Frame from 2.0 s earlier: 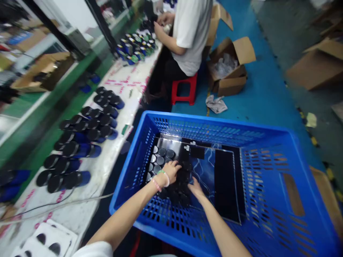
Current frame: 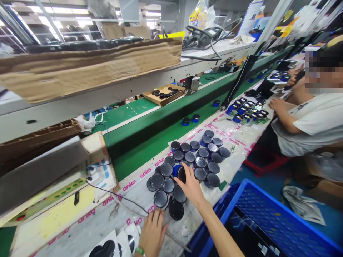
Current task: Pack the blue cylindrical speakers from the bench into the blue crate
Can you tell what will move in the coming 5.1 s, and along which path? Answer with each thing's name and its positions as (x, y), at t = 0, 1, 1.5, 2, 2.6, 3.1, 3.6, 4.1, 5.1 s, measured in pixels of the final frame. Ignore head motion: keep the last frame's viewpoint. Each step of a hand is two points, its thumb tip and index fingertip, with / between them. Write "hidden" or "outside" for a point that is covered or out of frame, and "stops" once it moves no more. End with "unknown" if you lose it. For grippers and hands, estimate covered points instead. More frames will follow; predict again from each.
blue cylindrical speaker: hidden hidden hidden hidden hidden hidden hidden (171, 150) (151, 161)
left hand: (164, 222)/(167, 213) (177, 185)/(178, 181) (184, 146)/(180, 148) (195, 153)/(198, 140) (181, 164)/(191, 152) (183, 154)/(180, 148) (176, 144)/(175, 145) (176, 152)/(174, 151) (155, 161)/(153, 160)
right hand: (177, 177)/(182, 163) (215, 190)/(214, 185) (224, 153)/(224, 151) (213, 143)/(221, 139) (218, 143)/(227, 135) (200, 164)/(204, 160) (191, 188)/(189, 185) (201, 141)/(202, 136) (207, 161)/(211, 147)

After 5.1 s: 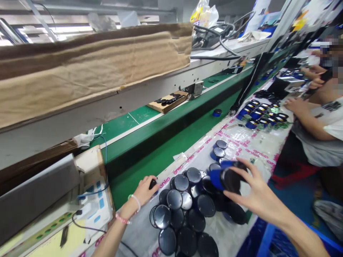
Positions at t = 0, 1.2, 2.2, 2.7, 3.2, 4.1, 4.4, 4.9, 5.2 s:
blue cylindrical speaker: (153, 184) (186, 186) hidden hidden hidden hidden hidden hidden hidden
blue cylindrical speaker: hidden (197, 182) (221, 154) hidden hidden hidden hidden hidden hidden
blue cylindrical speaker: hidden (233, 195) (231, 192) (230, 211) (232, 177) hidden hidden hidden hidden
blue cylindrical speaker: hidden hidden hidden hidden hidden (220, 168) (228, 176) (238, 230) (205, 248)
blue cylindrical speaker: hidden hidden hidden hidden hidden (207, 253) (207, 253) outside outside
left hand: (157, 185)/(156, 182) (191, 183)/(188, 171) (225, 168)/(223, 144) (191, 249)/(200, 215) outside/(192, 244) outside/(207, 244) outside/(204, 244) outside outside
right hand: (226, 191)/(229, 169) (245, 227)/(250, 216) (225, 192)/(239, 188) (224, 211)/(238, 205) (232, 186)/(230, 166) (220, 176)/(223, 161) (229, 187)/(233, 170) outside/(238, 216) outside/(201, 246)

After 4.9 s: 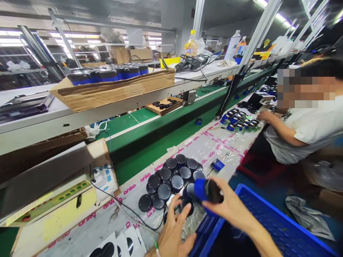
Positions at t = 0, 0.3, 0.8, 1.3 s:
blue cylindrical speaker: (207, 191) (186, 207) stops
blue cylindrical speaker: (186, 207) (171, 214) (172, 223) (174, 213)
blue cylindrical speaker: (217, 166) (217, 166) (217, 166) (218, 175)
left hand: (187, 233)/(187, 206) (181, 235)/(175, 216) (171, 232)/(167, 222) (174, 223)/(170, 218)
right hand: (204, 199)/(206, 178) (182, 222)/(183, 201) (200, 186)/(201, 183) (215, 178)/(225, 172)

